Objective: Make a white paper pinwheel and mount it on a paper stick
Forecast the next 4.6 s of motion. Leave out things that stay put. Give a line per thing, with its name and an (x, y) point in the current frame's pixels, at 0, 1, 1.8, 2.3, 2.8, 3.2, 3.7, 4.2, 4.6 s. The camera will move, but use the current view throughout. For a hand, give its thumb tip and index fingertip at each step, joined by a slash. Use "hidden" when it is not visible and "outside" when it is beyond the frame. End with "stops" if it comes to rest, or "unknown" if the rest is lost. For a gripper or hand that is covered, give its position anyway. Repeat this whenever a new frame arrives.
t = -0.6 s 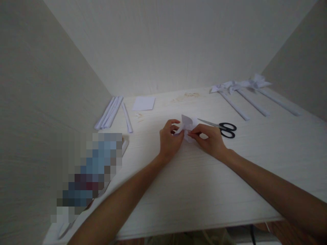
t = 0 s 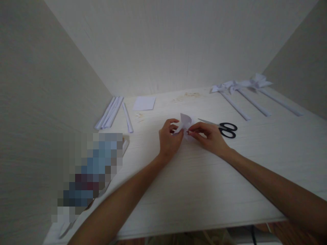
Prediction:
right hand: (190, 134)/(188, 133) (190, 134)/(189, 131) (191, 131)/(191, 133) (193, 128)/(192, 132) (193, 127)/(194, 131) (192, 129)/(192, 130) (191, 129)/(192, 131) (192, 126)/(196, 134) (193, 124)/(196, 133)

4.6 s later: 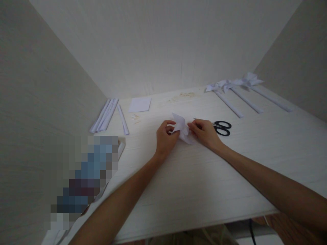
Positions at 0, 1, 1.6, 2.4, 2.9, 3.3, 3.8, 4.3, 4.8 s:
left hand: (179, 132)/(176, 125) (181, 131)/(176, 125) (180, 131)/(177, 125) (180, 130)/(176, 124) (181, 129)/(178, 125) (181, 128)/(182, 124) (180, 128)/(183, 125) (180, 129)/(185, 129) (179, 129)/(184, 129)
right hand: (189, 124)/(192, 132) (187, 126)/(192, 132) (187, 127)/(192, 133) (184, 132)/(189, 136) (183, 132)/(189, 137) (184, 133)/(185, 137) (187, 131)/(187, 137) stops

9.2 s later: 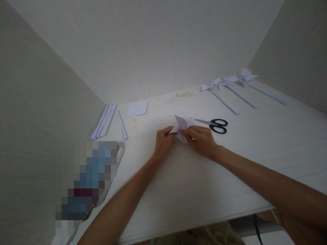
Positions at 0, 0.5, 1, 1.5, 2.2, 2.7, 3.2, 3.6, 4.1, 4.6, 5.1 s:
left hand: (178, 129)/(182, 133) (177, 132)/(180, 135) (178, 132)/(183, 131) (178, 133)/(183, 131) (177, 131)/(183, 127) (175, 133)/(182, 124) (177, 135)/(182, 130) (176, 135)/(181, 130) (177, 134)/(182, 129) stops
right hand: (186, 133)/(183, 138) (187, 131)/(185, 135) (186, 132)/(184, 137) (187, 132)/(185, 137) (185, 130)/(184, 133) (185, 129)/(185, 134) (181, 136)/(182, 133) (180, 136)/(181, 132) (183, 133)/(182, 132) stops

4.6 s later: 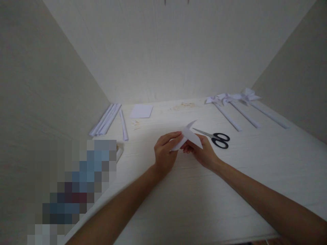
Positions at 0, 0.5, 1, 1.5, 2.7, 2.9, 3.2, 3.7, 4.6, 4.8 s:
white paper pinwheel head: (187, 136) (188, 135) (188, 134) (188, 129) (185, 132) (185, 133) (185, 132) (185, 134) (184, 141) (186, 139)
left hand: (180, 142)/(185, 136) (180, 142)/(186, 136) (179, 142)/(187, 135) (178, 139)/(183, 130) (177, 135)/(179, 132) (177, 135)/(180, 133) (177, 135)/(181, 133) (178, 136)/(182, 133) (186, 142)/(185, 138) (186, 143)/(189, 143)
right hand: (184, 141)/(183, 145) (184, 142)/(184, 144) (186, 137)/(185, 144) (190, 134)/(193, 136) (190, 136)/(188, 137) (188, 136)/(188, 138) (188, 136)/(189, 138) (189, 136)/(187, 139) (189, 134)/(191, 140) (190, 134)/(191, 139)

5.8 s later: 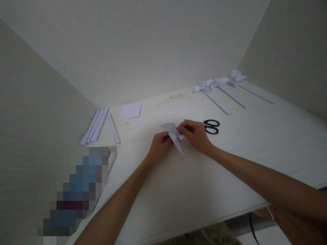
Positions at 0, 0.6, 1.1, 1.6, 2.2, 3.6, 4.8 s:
white paper pinwheel head: (174, 134) (174, 134) (174, 133) (175, 135) (176, 135) (175, 136) (166, 129)
left hand: (175, 138)/(180, 139) (175, 138)/(178, 141) (175, 137)/(179, 142) (178, 139)/(180, 143) (178, 140)/(180, 144) (175, 139)/(180, 143) (167, 134)/(168, 135)
right hand: (177, 128)/(179, 132) (177, 129)/(179, 133) (177, 127)/(179, 131) (177, 129)/(179, 132) (176, 130)/(180, 133) (175, 133)/(178, 135) (185, 119)/(184, 122)

